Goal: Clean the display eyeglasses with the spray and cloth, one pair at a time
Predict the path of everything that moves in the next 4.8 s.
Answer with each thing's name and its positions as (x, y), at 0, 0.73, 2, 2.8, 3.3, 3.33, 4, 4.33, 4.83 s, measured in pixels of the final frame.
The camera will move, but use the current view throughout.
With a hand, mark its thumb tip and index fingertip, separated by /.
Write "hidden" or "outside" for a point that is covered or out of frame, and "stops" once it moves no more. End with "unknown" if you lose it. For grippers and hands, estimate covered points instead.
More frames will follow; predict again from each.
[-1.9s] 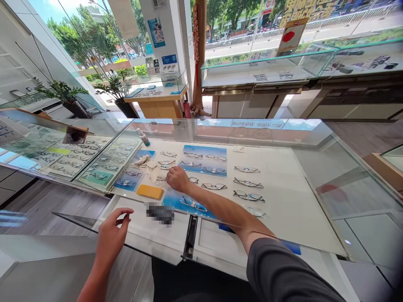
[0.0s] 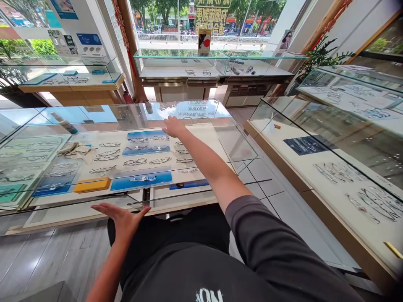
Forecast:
white drawer with a phone: (85, 213) (81, 208) hidden hidden (114, 205) (114, 205) (114, 199) (112, 200) (108, 202)
left hand: (150, 208)/(100, 203) (152, 190)/(107, 186) unknown
right hand: (163, 128)/(165, 123) (165, 129)/(167, 125) (171, 134)/(174, 129) (178, 136)/(179, 130) (170, 142)/(175, 140) (165, 144)/(170, 142) (154, 147)/(161, 142) stops

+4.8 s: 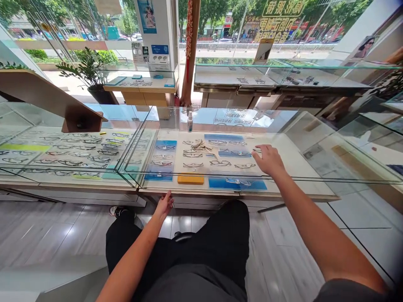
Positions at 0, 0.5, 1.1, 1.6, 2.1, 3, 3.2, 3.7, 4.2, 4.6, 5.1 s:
beige cleaning cloth: (204, 148) (204, 148) (204, 148) (204, 148) (198, 146) (135, 146) stops
dark red-framed eyeglasses: (193, 165) (193, 165) (193, 165) (193, 165) (193, 165) (193, 165) (193, 165) (189, 158) (172, 199) (187, 159) (192, 157)
dark thin-framed eyeglasses: (193, 155) (193, 155) (193, 155) (193, 155) (193, 155) (193, 155) (193, 155) (188, 155) (172, 195) (187, 153) (191, 152)
white drawer with a phone: (188, 195) (189, 200) (189, 209) stops
left hand: (172, 188)/(169, 195) (170, 202)/(167, 208) (160, 275)/(157, 282) (169, 169)/(169, 155) (192, 146)/(193, 146) (124, 136)/(117, 138) (123, 136)/(117, 139) (124, 137)/(118, 138) (124, 140)/(121, 140) stops
right hand: (253, 151)/(254, 148) (255, 153)/(256, 149) (255, 153)/(255, 149) (252, 149)/(252, 146) (190, 198)/(194, 198) (193, 165)/(190, 155) (190, 162)/(190, 155) (188, 159)/(190, 154) (182, 195)/(176, 191) (198, 157)/(193, 153) (201, 157)/(197, 153)

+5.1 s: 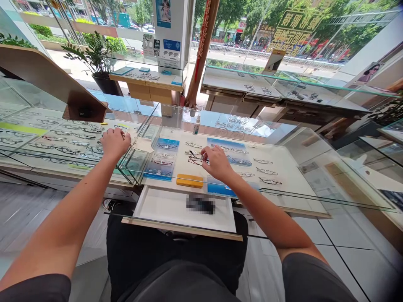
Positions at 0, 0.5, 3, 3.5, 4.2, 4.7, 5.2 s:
dark red-framed eyeglasses: (196, 161) (204, 166) stops
dark thin-framed eyeglasses: (195, 155) (196, 157) (204, 156) stops
two black-framed eyeglasses: (193, 147) (193, 147) (193, 147) (184, 158) (165, 179) (177, 154) (197, 141)
right hand: (204, 162)/(200, 157) (205, 152)/(201, 152) (193, 150)/(191, 143) unknown

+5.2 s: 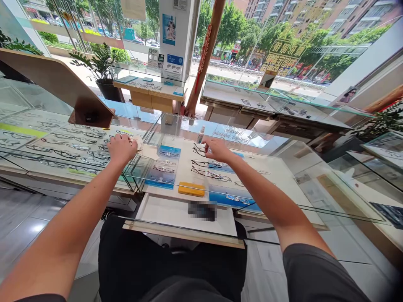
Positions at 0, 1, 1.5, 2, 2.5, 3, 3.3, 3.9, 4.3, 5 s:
beige cleaning cloth: (144, 148) (144, 148) (143, 150) (143, 149) (137, 147) (137, 146) (135, 145) stops
two red and purple eyeglasses: (164, 166) (164, 166) (164, 166) (164, 166) (164, 166) (158, 172) (158, 171) (150, 191) (142, 211) (159, 160)
left hand: (134, 141)/(129, 140) (134, 141)/(129, 140) (131, 142)/(127, 140) (138, 144)/(131, 139) (130, 139)/(128, 137) (131, 139)/(130, 138) (123, 142)/(129, 137) stops
right hand: (206, 154)/(200, 146) (205, 155)/(202, 146) (180, 183)/(173, 188) (167, 202)/(161, 205) (162, 181)/(162, 173) (162, 176)/(161, 171) (161, 174)/(162, 171) (159, 194)/(157, 192) (156, 212)/(153, 208) (167, 163)/(165, 161)

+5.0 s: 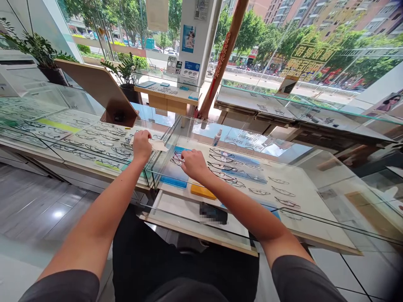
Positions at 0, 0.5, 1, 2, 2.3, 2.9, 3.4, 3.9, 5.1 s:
two red and purple eyeglasses: (178, 159) (180, 158) (186, 159) stops
black-framed eyeglasses: hidden hidden hidden hidden hidden hidden (170, 180) (176, 203) (185, 146)
right hand: (184, 162)/(182, 160) (184, 161)/(183, 156) (175, 176)/(173, 170) (177, 164)/(178, 158) unknown

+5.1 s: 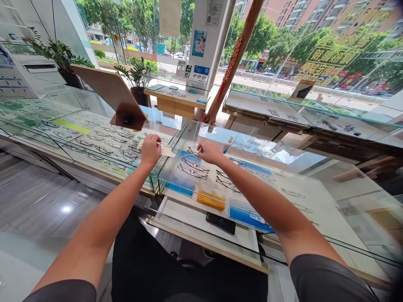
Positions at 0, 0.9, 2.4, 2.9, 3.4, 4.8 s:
dark red-framed eyeglasses: (228, 185) (228, 185) (228, 185) (228, 185) (228, 185) (231, 167)
black-framed eyeglasses: (193, 152) (194, 152) (202, 150) stops
left hand: (156, 145)/(161, 144) (156, 145)/(161, 144) (154, 144)/(159, 142) (163, 142)/(166, 141) (229, 185)/(227, 185) (232, 165)/(231, 169)
right hand: (200, 154)/(198, 152) (199, 157)/(198, 154) (227, 154)/(227, 157) (266, 156)/(264, 159) (270, 156)/(268, 159) (237, 170)/(236, 174)

